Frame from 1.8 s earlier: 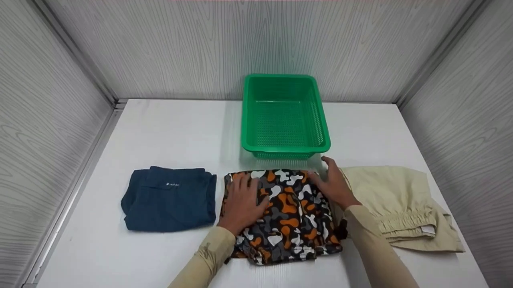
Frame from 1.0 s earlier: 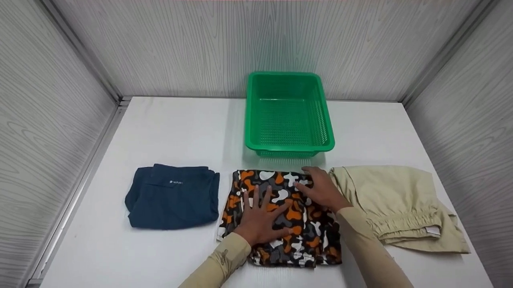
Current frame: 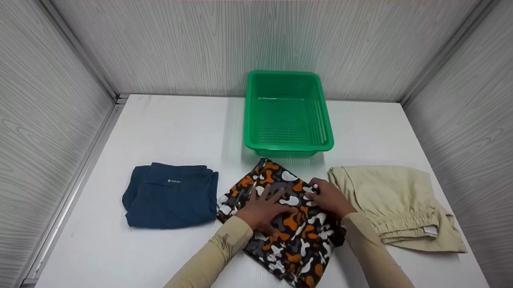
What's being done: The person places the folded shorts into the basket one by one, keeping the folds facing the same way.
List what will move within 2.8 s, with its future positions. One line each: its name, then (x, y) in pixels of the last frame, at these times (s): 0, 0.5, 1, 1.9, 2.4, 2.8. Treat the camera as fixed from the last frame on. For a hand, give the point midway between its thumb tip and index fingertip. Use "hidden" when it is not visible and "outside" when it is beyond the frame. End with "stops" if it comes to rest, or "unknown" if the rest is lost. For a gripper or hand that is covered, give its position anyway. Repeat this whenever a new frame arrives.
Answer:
orange camouflage shorts: (282, 222) (279, 220) (278, 220) (277, 219) (279, 223) (287, 209)
left hand: (283, 218) (266, 210) (263, 208) (235, 189) (253, 196) (250, 183)
right hand: (303, 188) (308, 204) (308, 219) (303, 191) (302, 193) (318, 183)

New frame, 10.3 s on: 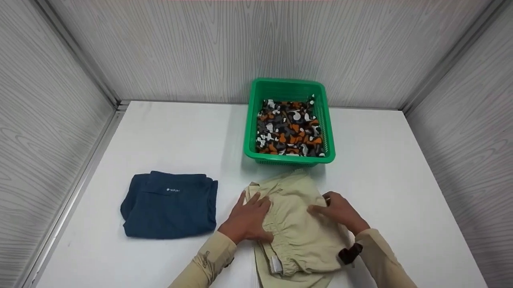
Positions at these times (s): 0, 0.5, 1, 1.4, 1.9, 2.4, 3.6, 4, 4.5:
left hand: (268, 215) (256, 209) (248, 206) (260, 206) (258, 201) (256, 203) (257, 211) (260, 203) unknown
right hand: (312, 201) (308, 200) (307, 198) (301, 203) (305, 199) (305, 198) (307, 203) (314, 196) unknown

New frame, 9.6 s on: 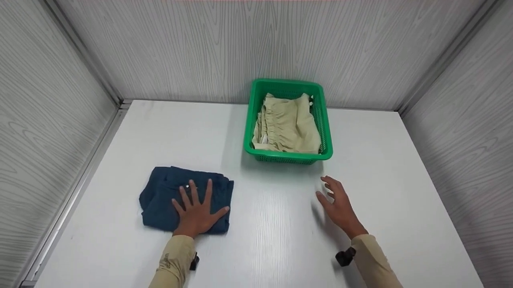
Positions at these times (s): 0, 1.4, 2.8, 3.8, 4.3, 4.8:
dark blue shorts: (186, 200) (258, 213) (286, 217) (294, 222) stops
left hand: (215, 190) (288, 214) (315, 238) (272, 202) (272, 202) (276, 201)
right hand: (315, 180) (290, 197) (298, 178) (322, 190) (310, 191) (311, 194)

